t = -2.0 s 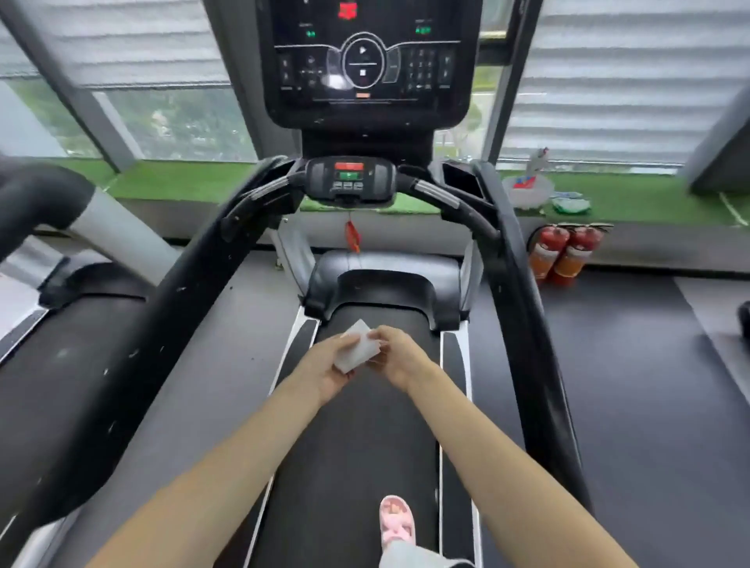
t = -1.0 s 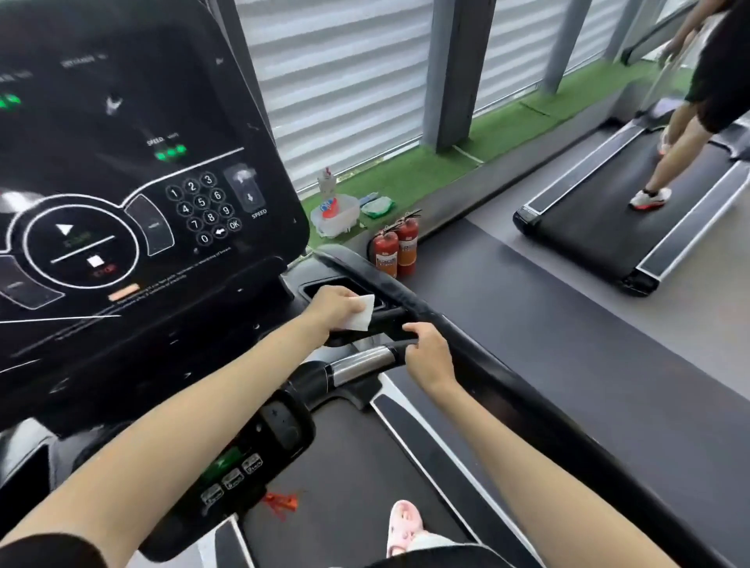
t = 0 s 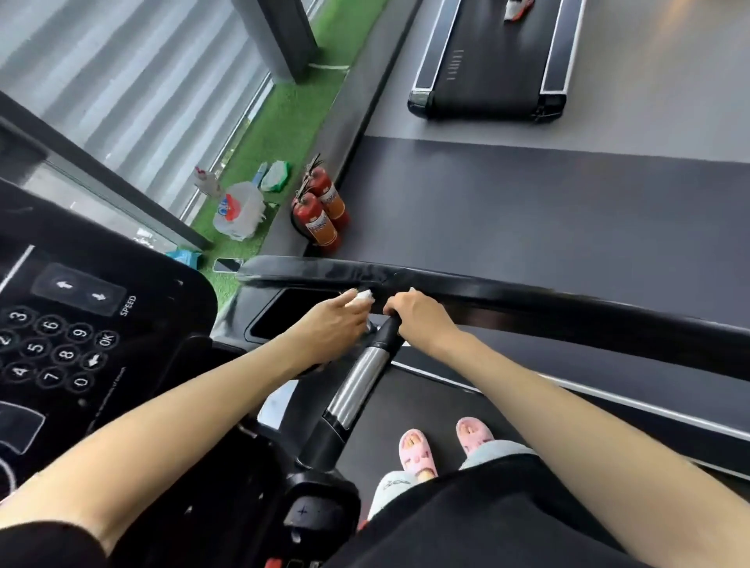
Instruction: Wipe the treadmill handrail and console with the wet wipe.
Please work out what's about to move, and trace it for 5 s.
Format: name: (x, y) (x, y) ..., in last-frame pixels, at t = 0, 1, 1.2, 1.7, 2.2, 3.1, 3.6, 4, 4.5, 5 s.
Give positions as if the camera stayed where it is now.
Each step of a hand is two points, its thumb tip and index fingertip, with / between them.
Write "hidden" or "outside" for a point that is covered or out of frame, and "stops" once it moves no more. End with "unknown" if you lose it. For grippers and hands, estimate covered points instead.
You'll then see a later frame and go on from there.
white wet wipe: (362, 297) (369, 290) (358, 312) (325, 346) (311, 371) (277, 337) (334, 315) (404, 408) (457, 410) (486, 392)
left hand: (336, 342)/(336, 331) (353, 333)/(343, 321) (343, 347)/(336, 336) (301, 369)/(326, 352) (273, 390)/(286, 374) (274, 333)/(289, 335) (318, 309)/(328, 306) (395, 396)/(414, 396) (437, 382)/(470, 395) (483, 384)/(492, 382)
right hand: (407, 314)/(385, 307) (403, 320)/(386, 310) (403, 314)/(384, 306) (357, 321)/(354, 330) (328, 338)/(336, 349) (318, 311)/(349, 334) (388, 311)/(379, 299) (414, 411)/(414, 398) (453, 411)/(454, 398) (479, 383)/(486, 383)

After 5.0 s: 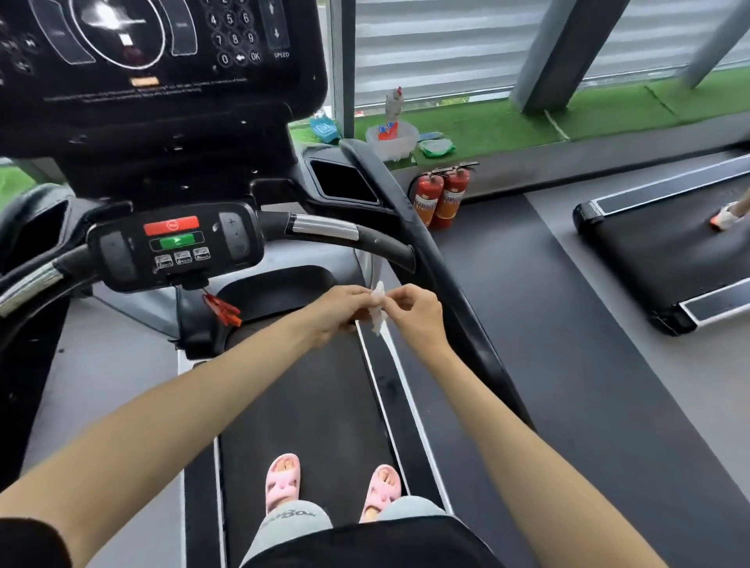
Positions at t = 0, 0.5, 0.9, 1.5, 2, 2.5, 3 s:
white wet wipe: (377, 306) (355, 317) (345, 304) (324, 299) (341, 328) (362, 316) (364, 316)
left hand: (381, 299)/(387, 304) (337, 305)/(341, 308) (340, 307)/(342, 309) (300, 301)/(309, 287) (320, 317)/(326, 317) (355, 316)/(361, 309) (362, 310)/(361, 306)
right hand: (380, 298)/(384, 302) (387, 288)/(387, 288) (346, 301)/(340, 302) (335, 310)/(338, 294) (360, 325)/(356, 323) (368, 327)/(371, 305) (411, 313)/(402, 283)

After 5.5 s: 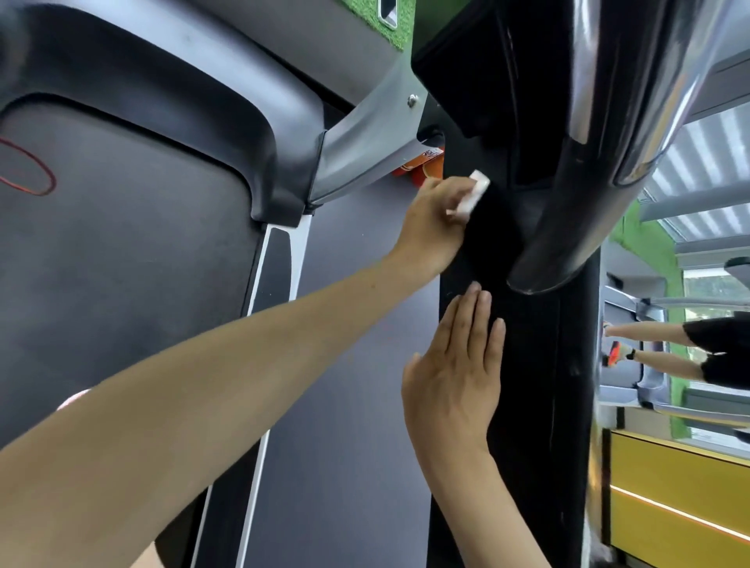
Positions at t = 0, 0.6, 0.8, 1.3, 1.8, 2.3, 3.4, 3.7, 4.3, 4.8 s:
white wet wipe: (471, 194) (474, 214) (467, 160) (466, 212) (463, 251) (462, 302) (529, 330) (500, 315) (467, 388) (465, 338)
left hand: (461, 219)/(480, 201) (450, 284)/(482, 216) (449, 223)/(473, 150) (423, 282)/(468, 210) (433, 327)/(460, 249) (427, 380)/(461, 304) (481, 407)/(532, 327) (443, 397)/(499, 320) (422, 452)/(473, 383) (437, 405)/(468, 332)
right hand: (424, 341)/(465, 288) (439, 344)/(476, 290) (439, 344)/(476, 290) (434, 370)/(485, 322) (458, 426)/(511, 373) (465, 428)/(513, 377) (481, 489)/(527, 437) (486, 484)/(526, 433) (491, 494)/(525, 434) (500, 502)/(527, 440)

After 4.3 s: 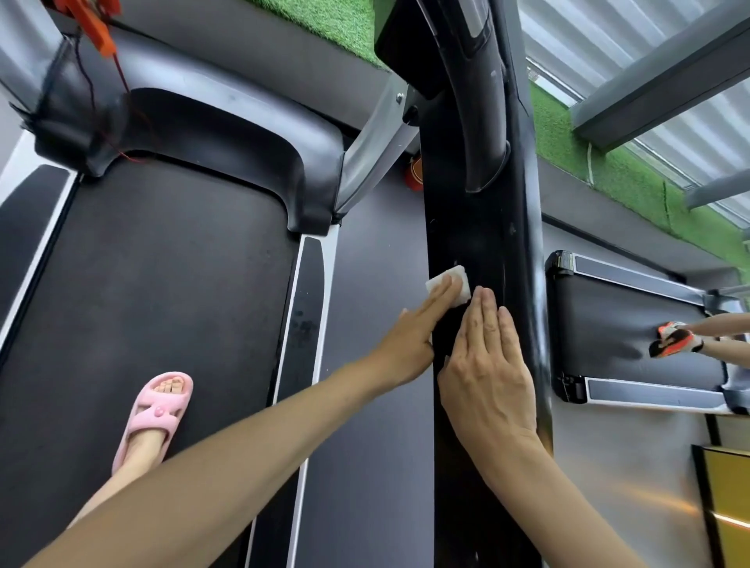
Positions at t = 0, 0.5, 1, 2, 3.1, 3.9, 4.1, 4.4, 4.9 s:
white wet wipe: (449, 286) (443, 248) (450, 255) (478, 280) (482, 347) (445, 334) (443, 329) (446, 389) (446, 338)
left hand: (419, 344)/(453, 281) (428, 307)/(446, 244) (437, 318)/(450, 250) (459, 333)/(477, 268) (453, 406)/(488, 339) (426, 401)/(448, 328) (419, 391)/(446, 320) (406, 457)/(452, 385) (413, 395)/(446, 330)
right hand: (463, 342)/(485, 293) (470, 347)/(490, 302) (473, 368)/(488, 327) (462, 390)/(478, 344) (469, 445)/(476, 414) (463, 459)/(473, 451) (463, 461)/(474, 454) (461, 458)/(468, 459) (460, 456)/(466, 455)

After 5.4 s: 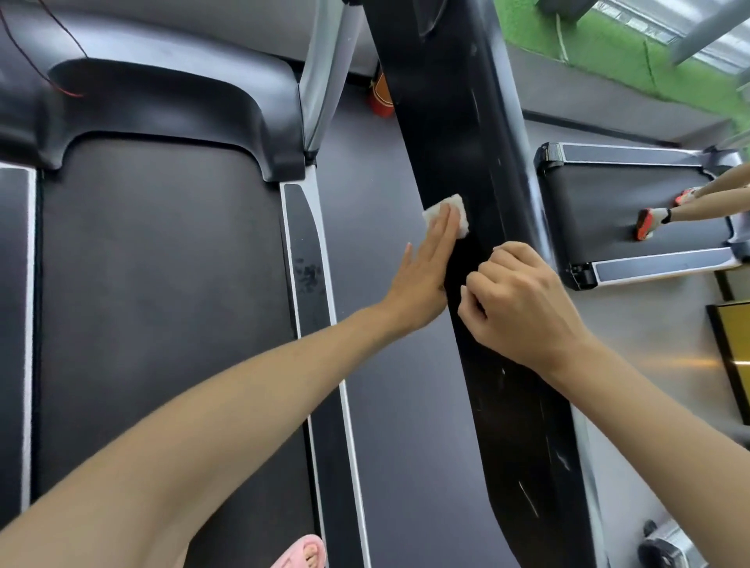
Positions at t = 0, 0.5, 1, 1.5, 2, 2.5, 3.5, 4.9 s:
white wet wipe: (446, 218) (476, 247) (483, 258) (489, 249) (469, 236) (469, 273) (457, 293) (501, 393)
left hand: (439, 284)/(450, 210) (454, 316)/(483, 239) (456, 322)/(488, 249) (468, 315)/(495, 238) (452, 308)/(471, 226) (454, 345)/(472, 263) (453, 365)/(460, 285) (464, 461)/(510, 384)
right hand: (474, 271)/(486, 297) (515, 359)/(504, 319) (519, 351)/(501, 335) (525, 346)/(508, 341) (535, 346)/(520, 354) (538, 365)/(523, 330) (521, 397)/(524, 359) (571, 460)/(568, 416)

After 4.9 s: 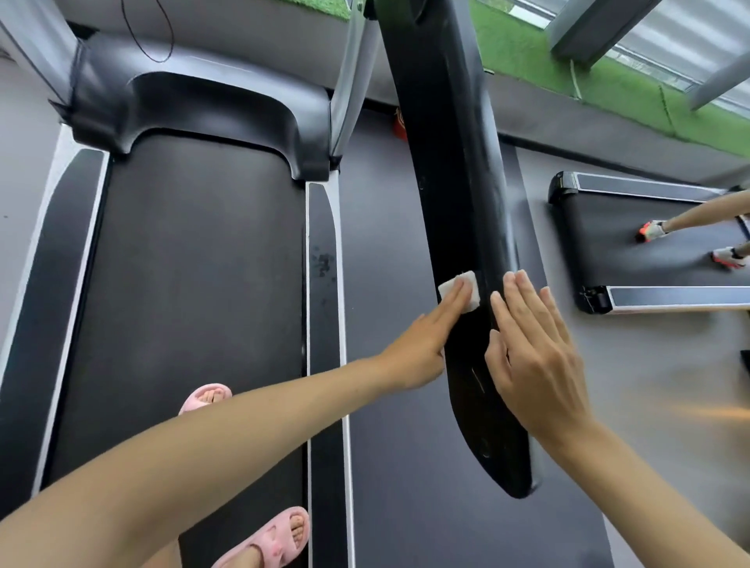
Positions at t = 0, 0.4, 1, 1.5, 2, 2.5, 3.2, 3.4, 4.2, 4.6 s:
white wet wipe: (461, 292) (459, 301) (454, 226) (463, 255) (467, 318) (459, 336) (442, 293) (472, 347) (467, 332) (451, 337)
left hand: (428, 356)/(466, 279) (436, 365)/(463, 286) (441, 298)/(459, 219) (449, 326)/(465, 252) (454, 381)/(473, 315) (451, 394)/(467, 328) (437, 352)/(444, 283) (463, 411)/(478, 341) (456, 402)/(473, 327) (446, 402)/(456, 330)
right hand: (505, 322)/(505, 288) (492, 338)/(501, 297) (496, 337)/(501, 297) (510, 341)/(504, 297) (514, 346)/(504, 300) (509, 345)/(504, 302) (513, 350)/(501, 301) (510, 343)/(502, 301) (535, 399)/(527, 351) (536, 402)/(529, 353)

